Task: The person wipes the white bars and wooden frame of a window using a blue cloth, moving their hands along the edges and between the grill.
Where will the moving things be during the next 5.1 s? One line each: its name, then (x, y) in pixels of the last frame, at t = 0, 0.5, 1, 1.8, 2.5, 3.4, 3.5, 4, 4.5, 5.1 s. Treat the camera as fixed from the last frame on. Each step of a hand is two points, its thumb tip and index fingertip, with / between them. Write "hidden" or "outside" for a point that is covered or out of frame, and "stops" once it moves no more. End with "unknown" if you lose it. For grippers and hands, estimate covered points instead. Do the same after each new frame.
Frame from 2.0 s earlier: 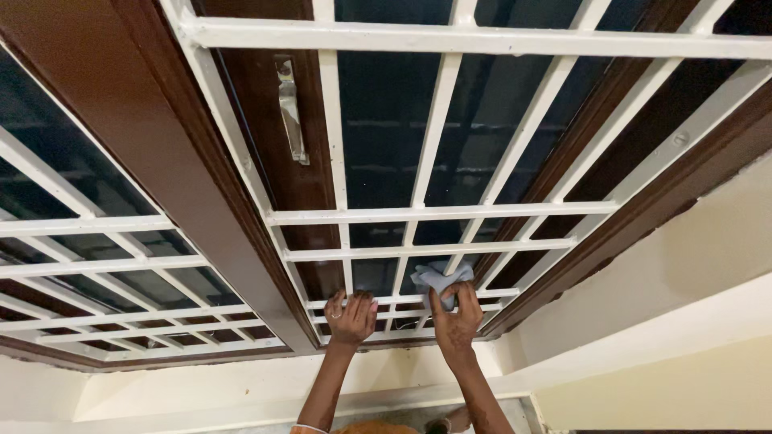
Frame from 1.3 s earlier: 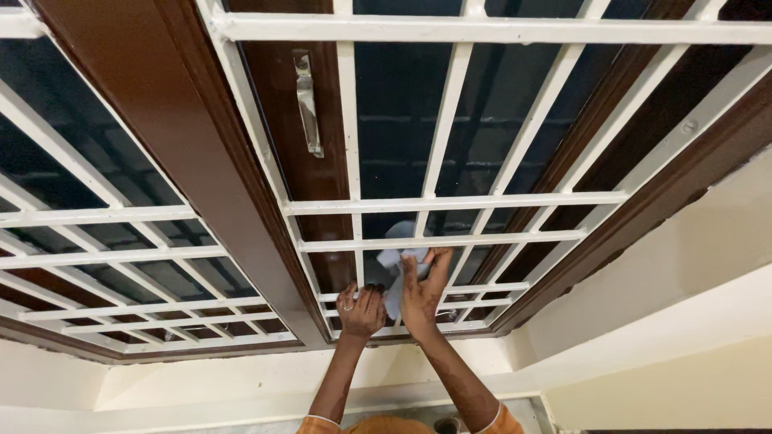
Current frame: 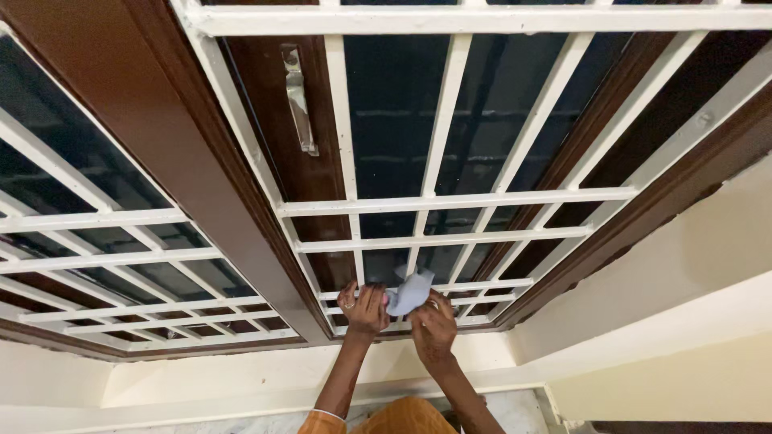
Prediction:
light blue cloth: (410, 294) (444, 296) (400, 297) (429, 285) (510, 260) (413, 309) (418, 316) (406, 312) (410, 281) (441, 269)
left hand: (382, 298)/(381, 282) (357, 306)/(349, 282) (357, 306)/(350, 281) (372, 297)/(361, 274) (368, 292)/(362, 277) (405, 313)/(384, 300) (406, 317)/(386, 310) (380, 321)/(374, 318) (415, 285)/(378, 275) (419, 249)/(397, 227)
right hand: (414, 310)/(414, 314) (455, 307)/(459, 312) (399, 311)/(402, 314) (435, 302)/(437, 306) (468, 268)/(469, 271) (419, 297)/(410, 281) (420, 301)/(411, 284) (421, 289)/(417, 273) (433, 325)/(434, 285) (455, 327)/(454, 283)

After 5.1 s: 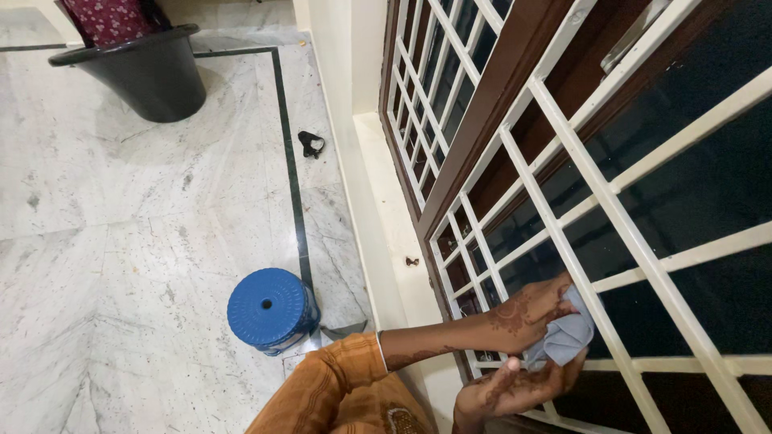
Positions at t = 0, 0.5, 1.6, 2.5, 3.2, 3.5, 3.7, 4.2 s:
light blue cloth: (564, 334) (545, 327) (553, 317) (473, 281) (468, 215) (487, 238) (515, 236) (491, 233)
left hand: (574, 307)/(589, 277) (545, 316)/(549, 296) (541, 315)/(542, 292) (461, 254)/(458, 244) (453, 223)/(462, 206) (496, 240)/(492, 210) (525, 239)/(521, 204) (517, 244)/(530, 199)
right hand: (510, 359)/(558, 351) (518, 345)/(586, 363) (530, 339)/(540, 337) (502, 257)/(509, 271) (523, 261)/(528, 253) (552, 273)/(548, 268) (560, 273)/(547, 275) (546, 281)/(540, 269)

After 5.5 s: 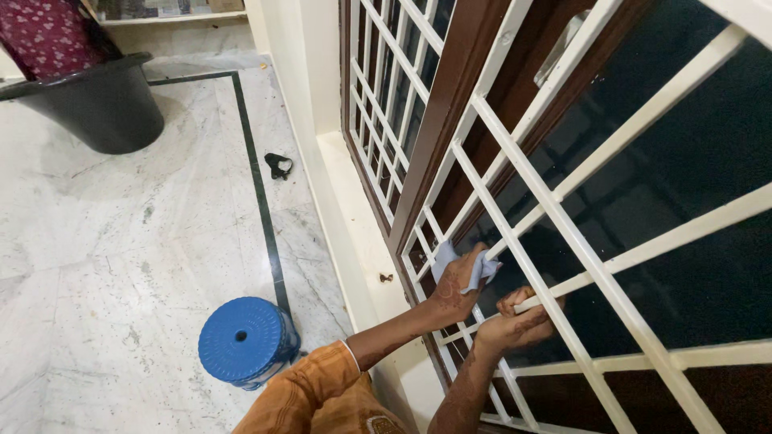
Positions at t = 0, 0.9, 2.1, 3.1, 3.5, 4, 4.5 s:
light blue cloth: (473, 268) (475, 279) (410, 268) (445, 323) (429, 289) (435, 294) (420, 275)
left hand: (489, 273)/(490, 256) (479, 281)/(484, 256) (401, 262)/(399, 247) (431, 337)/(457, 315) (434, 306)/(436, 274) (424, 288)/(430, 280) (426, 256)/(430, 254)
right hand: (543, 309)/(545, 282) (550, 311)/(527, 296) (543, 310)/(527, 293) (542, 298)/(518, 281) (535, 304)/(520, 282) (530, 302)/(518, 283) (528, 302)/(527, 280)

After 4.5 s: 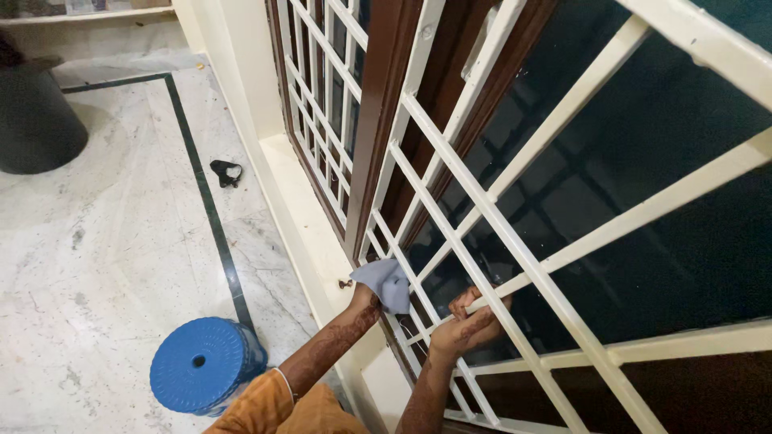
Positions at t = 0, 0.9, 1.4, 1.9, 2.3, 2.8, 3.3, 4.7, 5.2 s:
light blue cloth: (385, 283) (377, 281) (384, 292) (386, 295) (384, 278) (384, 287) (394, 300) (380, 278) (362, 243)
left hand: (389, 264)/(393, 260) (383, 266)/(384, 258) (390, 279)/(392, 271) (388, 284)/(391, 279) (404, 275)/(402, 272) (403, 284)/(400, 282) (402, 301)/(400, 296) (379, 275)/(386, 260) (372, 228)/(375, 235)

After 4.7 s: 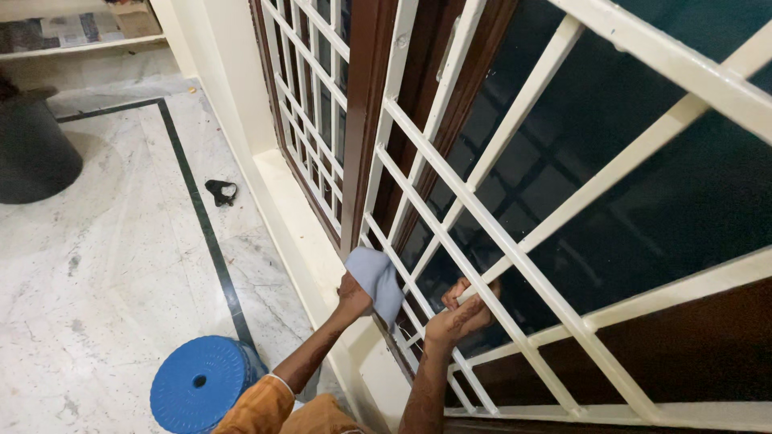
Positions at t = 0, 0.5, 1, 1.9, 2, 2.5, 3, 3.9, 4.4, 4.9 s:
light blue cloth: (376, 280) (357, 247) (365, 247) (360, 248) (359, 251) (369, 289) (378, 287) (386, 296) (365, 307) (403, 314)
left hand: (376, 277)/(382, 262) (367, 231)/(370, 238) (377, 233)/(378, 235) (371, 235)/(375, 238) (374, 233)/(376, 237) (370, 293)/(361, 270) (379, 282)/(377, 260) (379, 283)/(383, 266) (353, 323)/(363, 299) (398, 320)/(406, 291)
right hand: (484, 300)/(477, 271) (480, 297)/(470, 272) (480, 303)/(478, 270) (484, 303)/(478, 272) (483, 303)/(477, 272) (483, 304)/(479, 274) (485, 299)/(471, 280) (492, 307)/(489, 283) (481, 302)/(483, 272) (486, 300)/(484, 273)

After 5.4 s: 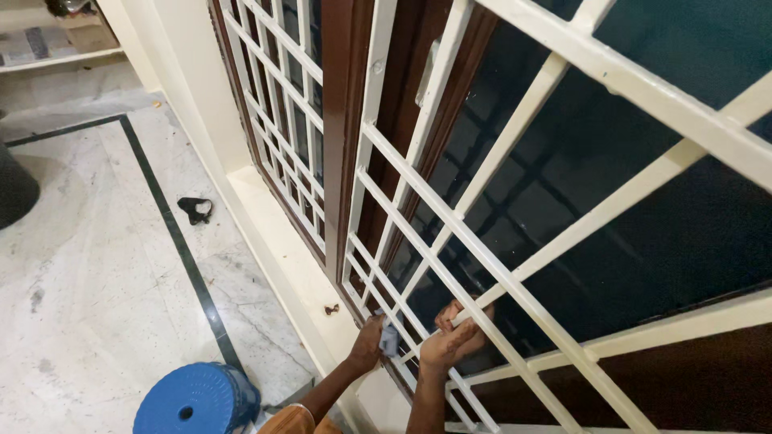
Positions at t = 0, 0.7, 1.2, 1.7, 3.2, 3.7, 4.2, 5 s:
light blue cloth: (388, 339) (389, 347) (405, 357) (409, 363) (374, 311) (414, 283) (410, 294) (417, 286)
left hand: (388, 332)/(391, 310) (386, 379)/(387, 358) (404, 361)/(414, 334) (408, 362)/(418, 337) (364, 314)/(370, 296) (429, 269)/(427, 257) (411, 295)/(411, 277) (412, 295)/(415, 267)

